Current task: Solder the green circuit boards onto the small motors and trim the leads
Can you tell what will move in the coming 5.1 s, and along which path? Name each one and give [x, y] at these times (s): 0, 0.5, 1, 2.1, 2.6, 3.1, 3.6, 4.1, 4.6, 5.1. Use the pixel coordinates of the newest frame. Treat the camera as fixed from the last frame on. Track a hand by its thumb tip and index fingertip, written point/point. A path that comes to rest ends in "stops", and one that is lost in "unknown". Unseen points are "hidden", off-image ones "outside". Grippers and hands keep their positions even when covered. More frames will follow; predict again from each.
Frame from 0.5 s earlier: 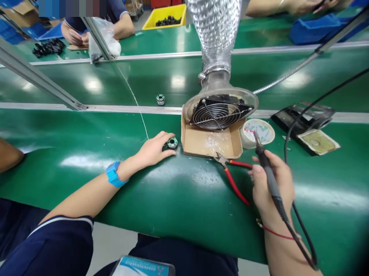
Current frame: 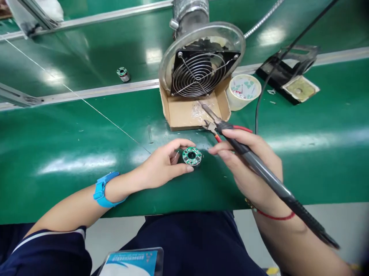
small motor with green circuit board: [191, 157] [197, 167] [190, 154] [188, 148] [189, 148] [189, 148] [189, 148] [189, 148] [188, 152] [188, 148]
small motor with green circuit board: hidden hidden [155, 71] [155, 71] [155, 71] [155, 71] [120, 72] [150, 113] stops
gray and black soldering iron: [254, 161] [242, 163] [207, 156] hidden hidden hidden [256, 144] [241, 143] [234, 158] [235, 154]
red-handled side cutters: [222, 132] [222, 132] [222, 132] [222, 132] [222, 132] [222, 132] [222, 132] [225, 139] [215, 158] [214, 152]
thin silver solder wire: [80, 97] [96, 107] [95, 95] [128, 110] [123, 111] [93, 78] [69, 69] [90, 103] [105, 97] [106, 96]
left hand: [194, 169]/[196, 150] [198, 178]/[207, 165] [189, 161]/[193, 148] [179, 151]/[187, 144] [184, 154]/[190, 143] [146, 111]/[144, 101] [126, 87]/[122, 71] [180, 152]/[183, 135] [193, 160]/[191, 146] [191, 155]/[189, 142]
right hand: [219, 153]/[220, 132] [200, 155]/[197, 132] [186, 161]/[193, 135] unknown

